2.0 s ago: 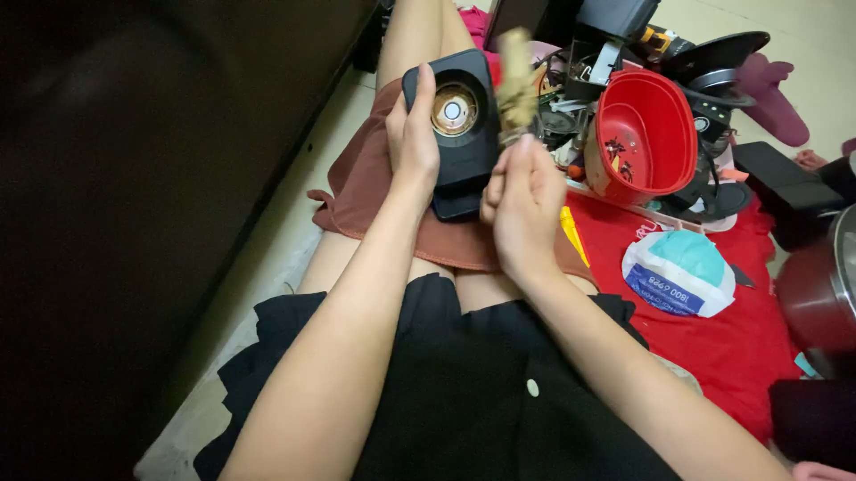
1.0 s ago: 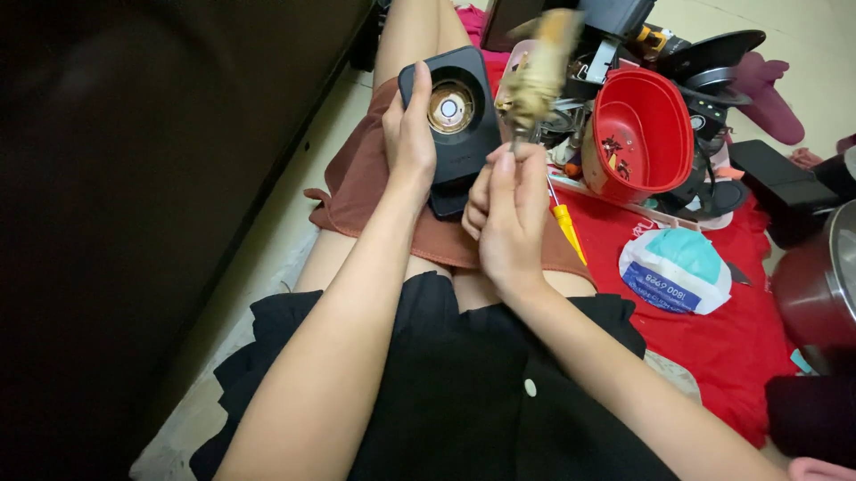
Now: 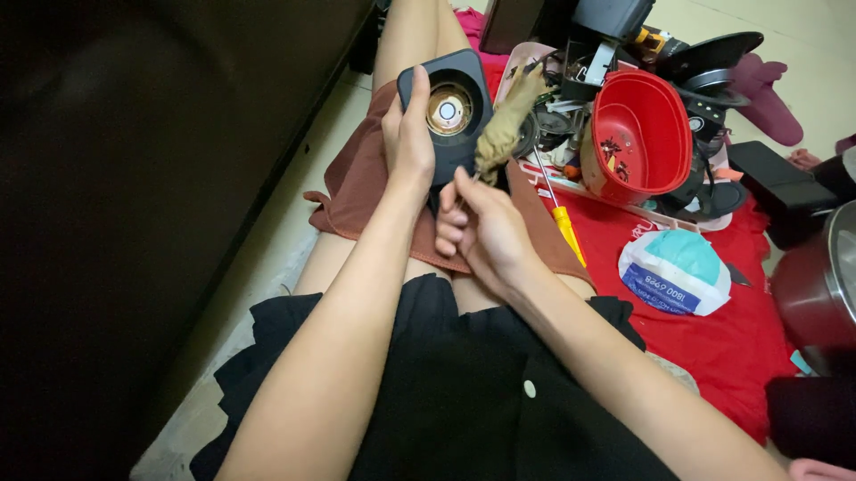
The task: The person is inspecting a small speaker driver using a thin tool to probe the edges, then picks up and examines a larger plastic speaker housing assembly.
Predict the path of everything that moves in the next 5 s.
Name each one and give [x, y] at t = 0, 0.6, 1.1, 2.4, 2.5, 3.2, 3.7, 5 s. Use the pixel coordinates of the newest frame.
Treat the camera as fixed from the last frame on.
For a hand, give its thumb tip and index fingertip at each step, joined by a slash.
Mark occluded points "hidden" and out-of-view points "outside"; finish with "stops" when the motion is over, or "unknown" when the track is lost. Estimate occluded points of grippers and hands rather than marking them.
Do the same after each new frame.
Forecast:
small black speaker with copper cone: [452, 130] [451, 131] [451, 129] [463, 130] [457, 132] [471, 128] [473, 128] [453, 128]
screwdriver with beige-wrapped handle: [498, 143] [501, 144] [499, 160] [445, 169] [437, 170] [460, 170] [457, 158] [429, 147]
left hand: [415, 76]/[438, 89] [414, 76]/[436, 87] [414, 76]/[438, 86] [416, 79]/[437, 104] [416, 76]/[440, 101] [418, 73]/[441, 89] [405, 77]/[430, 80] [397, 97]/[426, 90]
right hand: [463, 171]/[450, 206] [468, 170]/[464, 213] [455, 183]/[453, 215] [436, 211]/[424, 230] [438, 215]/[424, 222] [444, 205]/[429, 220] [443, 197]/[430, 214] [440, 190]/[426, 206]

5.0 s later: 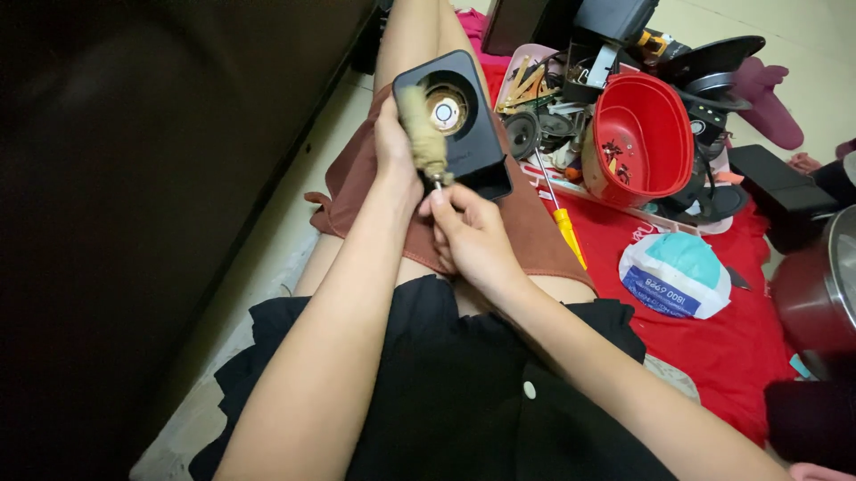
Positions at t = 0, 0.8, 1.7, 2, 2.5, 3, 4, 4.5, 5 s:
screwdriver with beige-wrapped handle: [428, 148] [477, 146] [425, 125] [421, 132] [421, 119] [423, 124] [457, 108] [504, 92] [435, 124]
right hand: [440, 191]/[426, 208] [426, 202]/[419, 214] [436, 203]/[434, 232] [433, 204]/[434, 236] [440, 195]/[438, 224] [441, 191]/[437, 220] [460, 182]/[447, 207] [484, 169]/[459, 189] [458, 189]/[436, 208]

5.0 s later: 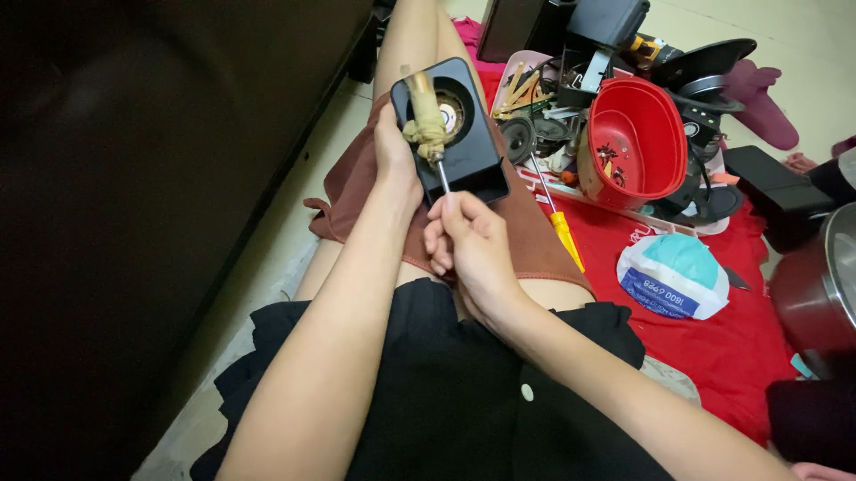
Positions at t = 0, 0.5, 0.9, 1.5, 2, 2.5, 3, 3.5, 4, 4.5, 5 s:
small black speaker with copper cone: [452, 135] [436, 141] [441, 129] [442, 133] stops
screwdriver with beige-wrapped handle: [429, 132] [449, 115] [453, 146] [510, 158] [500, 160] [486, 155] [495, 134] [506, 129] [470, 139] [489, 134] [468, 129]
left hand: [391, 92]/[414, 95] [385, 101]/[414, 92] [387, 99]/[413, 92] [386, 104]/[413, 94] [391, 103]/[418, 93] [392, 93]/[414, 96] [388, 96]/[413, 95] [383, 103]/[411, 96] [387, 102]/[413, 90] [392, 97]/[420, 88] [414, 84]/[447, 92]
right hand: [452, 194]/[431, 213] [458, 196]/[431, 186] [407, 230]/[396, 246] [436, 203]/[429, 215] [430, 209]/[429, 224] [434, 205]/[420, 225] [462, 193]/[443, 210] [479, 178]/[483, 212] [450, 196]/[462, 218] [500, 173]/[488, 204] [474, 175]/[449, 179]

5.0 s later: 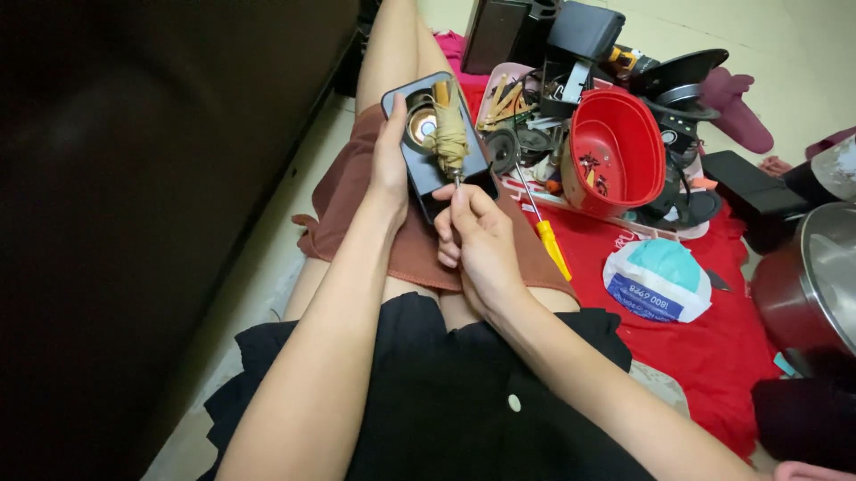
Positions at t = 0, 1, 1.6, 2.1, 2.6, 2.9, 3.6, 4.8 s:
small black speaker with copper cone: [431, 148] [435, 144] [437, 138] [436, 141] [436, 141] [418, 146] [452, 143] [427, 146]
screwdriver with beige-wrapped handle: [451, 142] [498, 134] [459, 148] [459, 143] [426, 174] [445, 148] [436, 159] [438, 194]
left hand: [396, 99]/[431, 105] [384, 98]/[426, 124] [397, 97]/[407, 119] [395, 89]/[414, 116] [387, 88]/[407, 118] [386, 91]/[408, 114] [377, 103]/[412, 136] [387, 91]/[403, 115]
right hand: [460, 186]/[435, 191] [509, 169]/[482, 185] [477, 183]/[449, 205] [477, 183]/[445, 200] [440, 208]/[421, 225] [449, 193]/[428, 203] [431, 217]/[422, 227] [407, 224]/[431, 258]

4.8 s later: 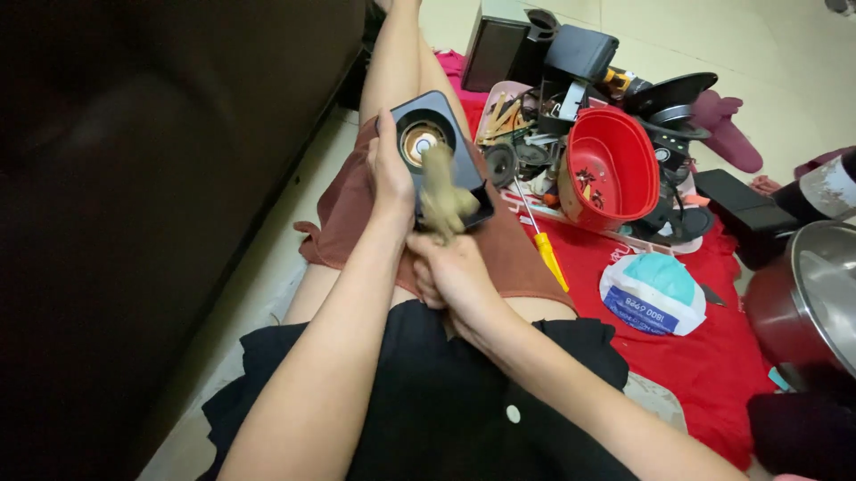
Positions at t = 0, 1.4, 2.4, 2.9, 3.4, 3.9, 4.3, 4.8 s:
small black speaker with copper cone: [432, 156] [471, 175] [439, 154] stops
screwdriver with beige-wrapped handle: [444, 203] [511, 159] [507, 125] [521, 153] [455, 154] [476, 149] [462, 163] [500, 149]
left hand: [396, 102]/[409, 125] [457, 115]/[450, 135] [397, 98]/[399, 121] [393, 101]/[405, 128] [399, 103]/[406, 129] [393, 106]/[388, 130] [395, 105]/[402, 129] [393, 101]/[383, 127]
right hand: [412, 231]/[435, 265] [537, 194]/[482, 217] [513, 185]/[485, 204] [482, 193]/[467, 212] [476, 199]/[444, 218] [505, 183]/[462, 222] [434, 215]/[427, 222] [461, 192]/[446, 202]

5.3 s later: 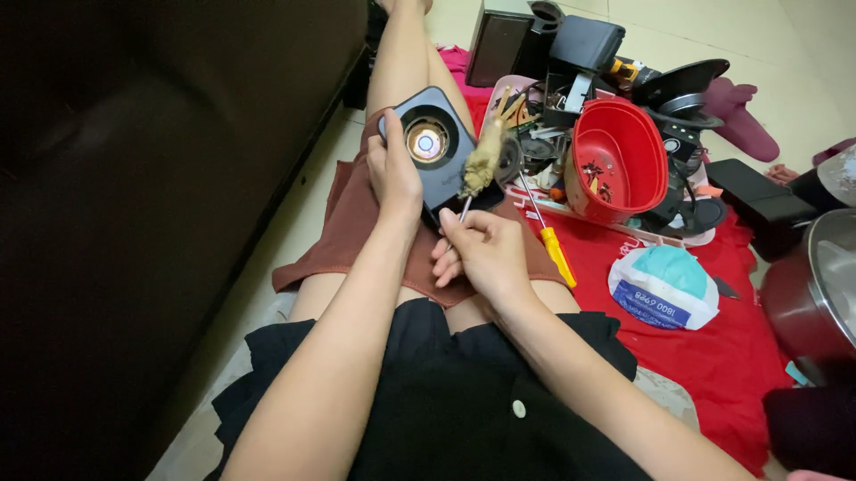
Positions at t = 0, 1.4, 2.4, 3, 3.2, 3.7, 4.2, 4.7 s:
small black speaker with copper cone: [436, 159] [434, 161] [434, 161] [435, 173] [436, 178] [444, 183] [445, 189] [451, 185]
screwdriver with beige-wrapped handle: [481, 164] [538, 145] [472, 140] [463, 134] [469, 129] [421, 150] [466, 117] [427, 137]
left hand: [395, 105]/[390, 127] [393, 106]/[384, 133] [392, 105]/[380, 133] [386, 113]/[405, 107] [383, 110]/[418, 120] [378, 117]/[409, 140] [408, 123]/[433, 146] [397, 132]/[416, 152]
right hand: [446, 212]/[443, 233] [481, 200]/[470, 193] [460, 210]/[447, 219] [453, 209]/[440, 218] [461, 204]/[446, 213] [439, 221]/[426, 227] [461, 200]/[447, 209] [451, 209]/[438, 216]

